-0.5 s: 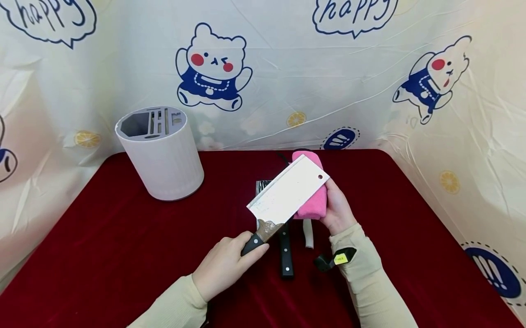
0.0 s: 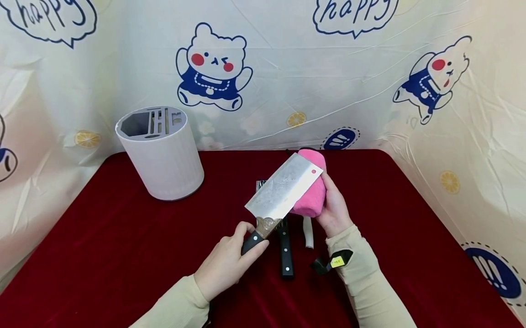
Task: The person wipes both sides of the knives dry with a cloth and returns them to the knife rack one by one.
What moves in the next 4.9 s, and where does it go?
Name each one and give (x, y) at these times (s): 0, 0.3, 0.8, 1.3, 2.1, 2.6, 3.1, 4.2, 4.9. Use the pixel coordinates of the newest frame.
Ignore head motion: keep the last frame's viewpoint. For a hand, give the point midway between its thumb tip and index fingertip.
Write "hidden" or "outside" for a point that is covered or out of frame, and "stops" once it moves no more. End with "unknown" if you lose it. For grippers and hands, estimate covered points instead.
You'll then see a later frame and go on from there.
plain steel cleaver with black handle: (278, 200) (276, 198) (273, 195) (265, 187) (259, 183) (258, 178) (258, 173) (257, 171) (254, 170)
folded pink cloth: (313, 192) (312, 189) (310, 180) (306, 179) (285, 192) (276, 196) (274, 194) (273, 194) (270, 203)
left hand: (254, 242) (254, 242) (255, 236) (252, 228) (253, 214) (254, 207) (253, 199) (250, 194) (247, 193)
right hand: (309, 167) (312, 165) (310, 165) (307, 166) (279, 181) (269, 185) (265, 185) (262, 186) (260, 193)

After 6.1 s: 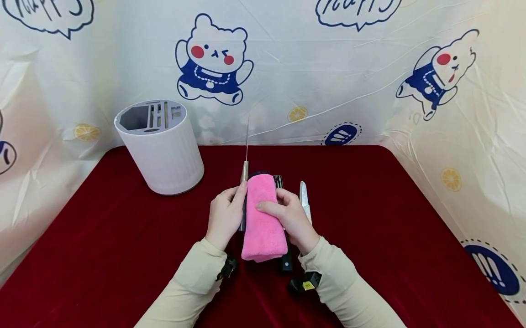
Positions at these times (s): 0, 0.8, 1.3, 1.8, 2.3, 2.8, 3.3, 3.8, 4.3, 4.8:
plain steel cleaver with black handle: (246, 163) (255, 166) (259, 164) (267, 164) (262, 163) (259, 159) (248, 156) stops
folded pink cloth: (263, 217) (273, 209) (277, 205) (282, 198) (285, 189) stops
left hand: (239, 185) (250, 191) (256, 197) (264, 202) (259, 197) (247, 189) (236, 186) (232, 184) (229, 185) (234, 185)
right hand: (250, 200) (260, 193) (264, 190) (272, 184) (280, 176) stops

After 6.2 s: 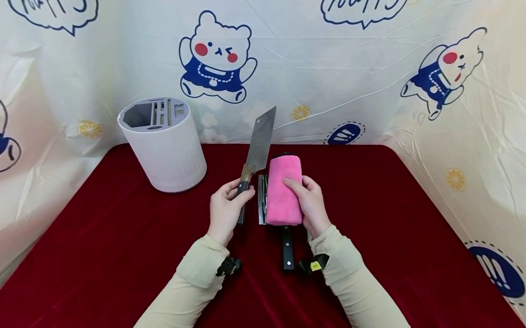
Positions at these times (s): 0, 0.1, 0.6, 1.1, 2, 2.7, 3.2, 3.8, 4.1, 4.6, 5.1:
folded pink cloth: (284, 190) (283, 191) (274, 194) (273, 195) (271, 197) (267, 203) (264, 207) (269, 199) (274, 194) (275, 196) (271, 199)
left hand: (240, 184) (241, 184) (251, 188) (253, 189) (249, 186) (247, 185) (243, 181) (247, 184) (251, 186) (251, 187) (245, 182)
right hand: (279, 179) (276, 180) (268, 183) (262, 186) (258, 189) (256, 195) (254, 198) (258, 188) (264, 183) (264, 185) (261, 188)

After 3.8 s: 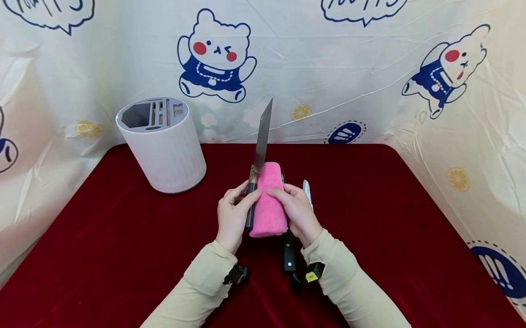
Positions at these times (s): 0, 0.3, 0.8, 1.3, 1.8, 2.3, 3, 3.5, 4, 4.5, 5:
plain steel cleaver with black handle: (261, 151) (266, 154) (267, 155) (262, 149) (256, 144) (253, 141) (246, 136) (249, 138) (251, 145) (247, 149) (239, 160)
folded pink cloth: (270, 200) (274, 195) (275, 196) (271, 199) (275, 193) (282, 188) (284, 187) (288, 185) (289, 183) (291, 182) (293, 181)
left hand: (247, 184) (251, 187) (251, 188) (245, 182) (237, 177) (232, 175) (220, 172) (216, 170) (202, 169) (189, 171) (176, 158)
right hand: (258, 189) (264, 184) (264, 185) (261, 188) (270, 182) (277, 178) (280, 175) (283, 173) (285, 172) (288, 171) (289, 170)

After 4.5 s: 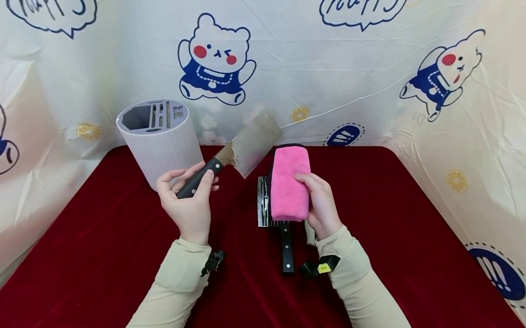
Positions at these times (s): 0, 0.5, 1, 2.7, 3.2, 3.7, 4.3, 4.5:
plain steel cleaver with black handle: (247, 151) (239, 161) (225, 133) hidden hidden (129, 82) (141, 94) (142, 95)
left hand: (189, 172) (176, 160) (165, 113) unknown

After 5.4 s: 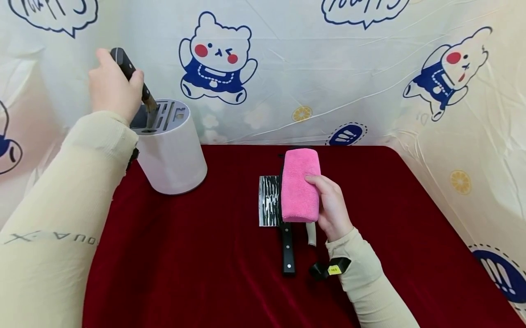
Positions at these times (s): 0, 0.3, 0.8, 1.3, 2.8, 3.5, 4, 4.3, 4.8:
folded pink cloth: (300, 185) (300, 185) (302, 183) (306, 181) (330, 172) (335, 170) (335, 170) (334, 170) hidden
small knife with white handle: (311, 231) (311, 231) (311, 231) (311, 231) (311, 231) (311, 231) (311, 215) (310, 212) (304, 208)
left hand: (114, 62) (119, 63) (112, 44) (138, 63) (283, 206) (303, 231) (306, 231) (303, 231) (298, 222)
right hand: (297, 174) (297, 175) (298, 173) (303, 171) (330, 158) (335, 156) stops

